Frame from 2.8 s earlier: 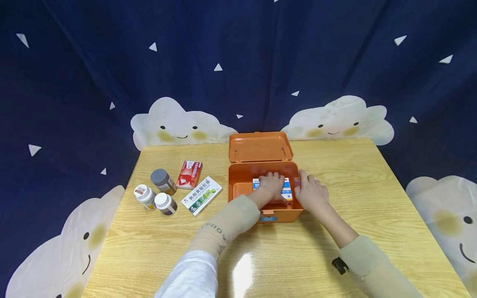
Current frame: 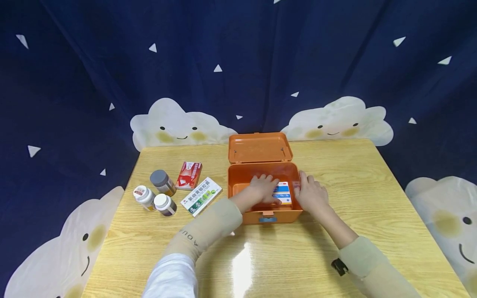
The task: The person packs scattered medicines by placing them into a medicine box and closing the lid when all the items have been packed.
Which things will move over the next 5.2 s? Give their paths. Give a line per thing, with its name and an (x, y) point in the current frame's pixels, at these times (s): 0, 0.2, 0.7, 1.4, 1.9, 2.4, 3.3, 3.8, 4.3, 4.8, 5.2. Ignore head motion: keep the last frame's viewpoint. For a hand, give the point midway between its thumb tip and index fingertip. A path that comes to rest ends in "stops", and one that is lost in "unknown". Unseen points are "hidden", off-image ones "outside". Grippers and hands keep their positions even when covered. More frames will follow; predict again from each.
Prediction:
left hand: (282, 191) (281, 189) (276, 188) (253, 174) (225, 168) (214, 177) (213, 188) stops

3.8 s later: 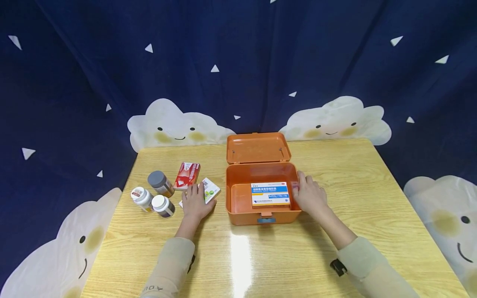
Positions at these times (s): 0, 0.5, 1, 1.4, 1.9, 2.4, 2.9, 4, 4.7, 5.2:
white and green medicine carton: (200, 196) (200, 198) (201, 199) (201, 198) (200, 191) (200, 185) (200, 178) (224, 174) (237, 172) (247, 174)
left hand: (211, 191) (211, 192) (211, 193) (211, 191) (211, 184) (209, 179) (210, 172) (234, 170) (249, 170) (259, 172)

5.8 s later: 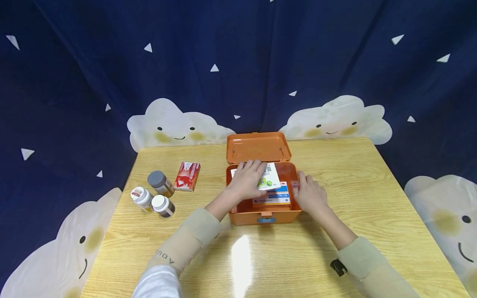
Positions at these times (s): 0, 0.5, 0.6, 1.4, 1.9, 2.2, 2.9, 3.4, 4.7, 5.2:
white and green medicine carton: (256, 179) (261, 184) (264, 185) (269, 189) stops
left hand: (268, 177) (274, 184) (276, 186) (283, 190) (284, 191) (285, 190) (284, 191) (284, 192) (283, 192) (277, 187)

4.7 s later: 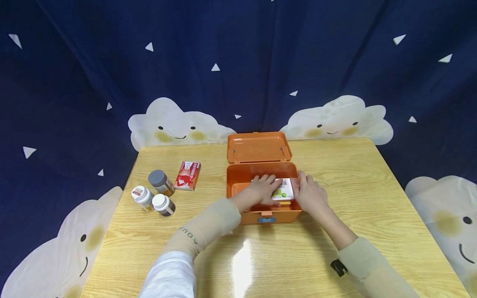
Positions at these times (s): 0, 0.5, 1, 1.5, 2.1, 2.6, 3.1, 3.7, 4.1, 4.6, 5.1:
left hand: (284, 192) (277, 187) (273, 184) (263, 172) (242, 154) (224, 152) (208, 156) (199, 160) (197, 163) (195, 167) (193, 169)

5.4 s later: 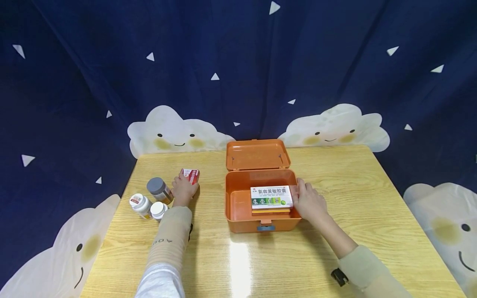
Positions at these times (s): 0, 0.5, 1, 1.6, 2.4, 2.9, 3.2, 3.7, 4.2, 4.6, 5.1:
red medicine carton: (187, 182) (187, 182) (188, 182) (192, 175) (199, 165) (204, 161) (207, 159) (217, 157) (234, 158) (249, 166) (258, 175)
left hand: (191, 180) (191, 181) (192, 180) (196, 174) (204, 164) (208, 159) (211, 158) (221, 154) (239, 156) (254, 165) (265, 175)

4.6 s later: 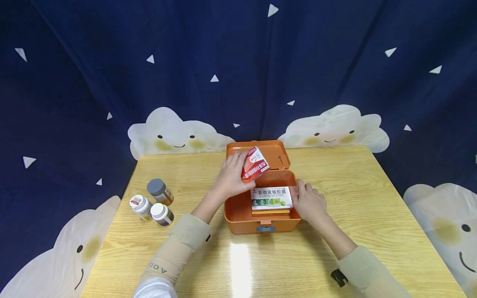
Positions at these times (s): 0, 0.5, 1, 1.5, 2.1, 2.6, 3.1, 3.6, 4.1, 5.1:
red medicine carton: (248, 167) (258, 176) (264, 182) (269, 188) (270, 193) stops
left hand: (254, 166) (264, 176) (270, 183) (275, 189) (277, 193) (278, 194) (278, 195) (277, 195) (277, 195) (256, 182)

